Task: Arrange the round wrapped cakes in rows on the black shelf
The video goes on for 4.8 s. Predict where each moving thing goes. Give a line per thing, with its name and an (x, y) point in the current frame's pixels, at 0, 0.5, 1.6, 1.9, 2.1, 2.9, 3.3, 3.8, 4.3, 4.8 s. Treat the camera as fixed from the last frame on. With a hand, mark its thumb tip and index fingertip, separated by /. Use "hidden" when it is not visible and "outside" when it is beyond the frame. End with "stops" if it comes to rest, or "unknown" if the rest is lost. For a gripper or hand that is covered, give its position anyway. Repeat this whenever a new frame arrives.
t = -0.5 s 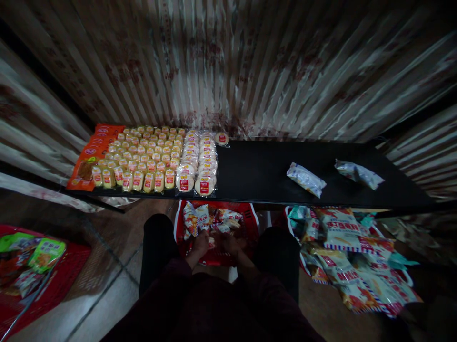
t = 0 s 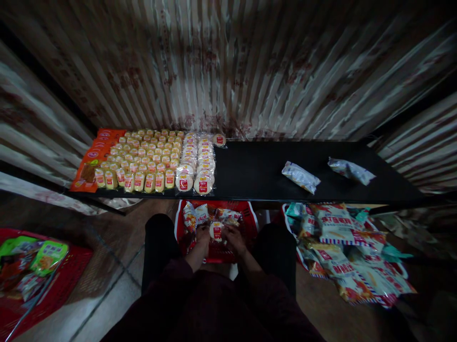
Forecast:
round wrapped cake with red label: (216, 231) (218, 229) (224, 219) (224, 219) (224, 218) (219, 222) (222, 220) (227, 217) (228, 217) (228, 211)
right hand: (222, 227)/(221, 226) (225, 226)/(224, 222) (230, 224)/(229, 214) (229, 225)/(229, 212) (231, 224)/(229, 212) (231, 224)/(228, 216) (229, 224)/(227, 216) (229, 224)/(226, 216) (236, 218)/(230, 214) (236, 213)/(235, 206)

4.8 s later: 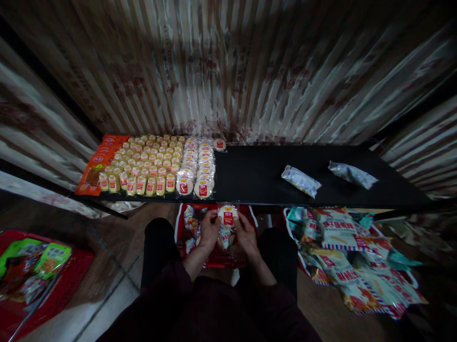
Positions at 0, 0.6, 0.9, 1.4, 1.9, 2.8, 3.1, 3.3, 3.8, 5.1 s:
round wrapped cake with red label: (228, 215) (230, 204) (232, 198) (234, 188) (235, 181) (233, 168) (231, 163) (231, 161) (230, 156) (225, 148)
left hand: (220, 218)/(220, 213) (221, 208)/(220, 201) (222, 202)/(223, 199) (222, 194)/(226, 187) (225, 187)/(228, 180) (229, 175)/(228, 167) (230, 168)/(229, 164) (230, 167)/(229, 163) (231, 161)/(229, 155) (230, 149)/(227, 149)
right hand: (235, 217)/(234, 210) (237, 207)/(236, 201) (239, 201)/(239, 196) (240, 191)/(241, 186) (241, 184)/(241, 179) (239, 171)/(239, 167) (238, 166)/(237, 162) (237, 165)/(236, 160) (235, 160)/(235, 156) (231, 152)/(230, 149)

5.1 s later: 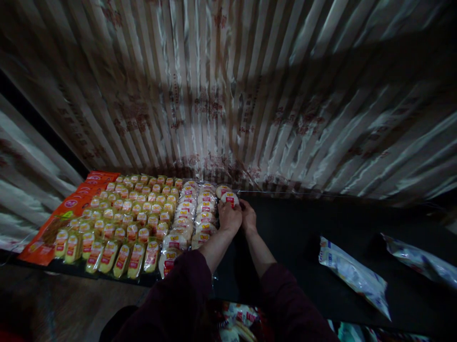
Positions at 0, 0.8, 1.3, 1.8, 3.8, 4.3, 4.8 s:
left hand: (236, 206)/(232, 203) (232, 205)/(232, 204) (232, 207)/(232, 204) (237, 234)/(240, 226) unknown
right hand: (237, 205)/(236, 201) (234, 205)/(232, 199) (236, 208)/(237, 200) (237, 232)/(233, 223) unknown

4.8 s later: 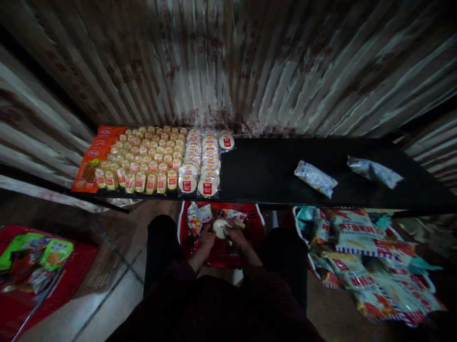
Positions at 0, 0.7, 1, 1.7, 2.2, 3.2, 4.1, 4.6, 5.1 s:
round wrapped cake with red label: (221, 228) (223, 230) (225, 231) (224, 231) (228, 224) (237, 214) (237, 190) (240, 183) (238, 173)
left hand: (217, 233)/(216, 225) (222, 231)/(222, 225) (224, 231)/(227, 227) (220, 235)/(220, 231) (220, 225)/(221, 223) (226, 212)/(226, 212) (226, 195)/(226, 189) (228, 191)/(230, 181) (233, 185)/(235, 176)
right hand: (223, 225)/(222, 221) (228, 229)/(232, 221) (230, 225)/(226, 228) (229, 224)/(227, 226) (234, 225)/(233, 223) (246, 217)/(244, 213) (247, 193)/(244, 188) (248, 184)/(247, 181) (245, 175)/(245, 173)

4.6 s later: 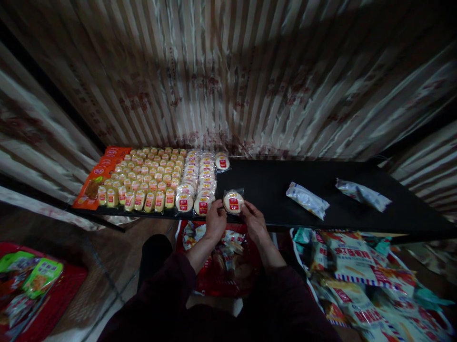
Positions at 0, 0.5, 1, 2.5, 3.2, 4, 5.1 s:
round wrapped cake with red label: (233, 202) (232, 193) (231, 187) (225, 171) (224, 169) stops
left hand: (223, 210)/(224, 200) (227, 205)/(229, 196) (231, 200)/(229, 189) (233, 184)/(228, 173) (233, 181)/(228, 172) (232, 181)/(226, 171) (235, 189)/(237, 182)
right hand: (241, 204)/(240, 201) (238, 195)/(239, 193) (236, 188)/(237, 186) (230, 173)/(230, 172) (230, 171)/(229, 169) (229, 170)/(231, 167) (236, 176)/(235, 174)

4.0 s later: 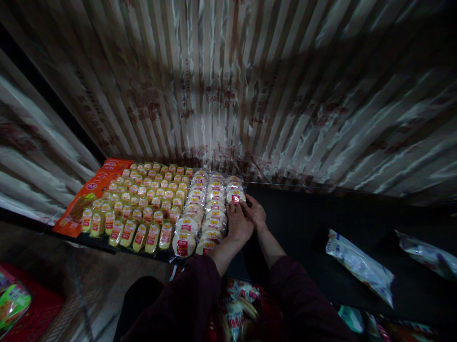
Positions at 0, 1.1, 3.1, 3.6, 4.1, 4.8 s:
round wrapped cake with red label: hidden hidden hidden (216, 321) (215, 320) (221, 313)
left hand: (246, 219)/(239, 203) (251, 233)/(253, 222) outside/(225, 319) unknown
right hand: (242, 200)/(244, 195) (252, 213)/(250, 208) unknown

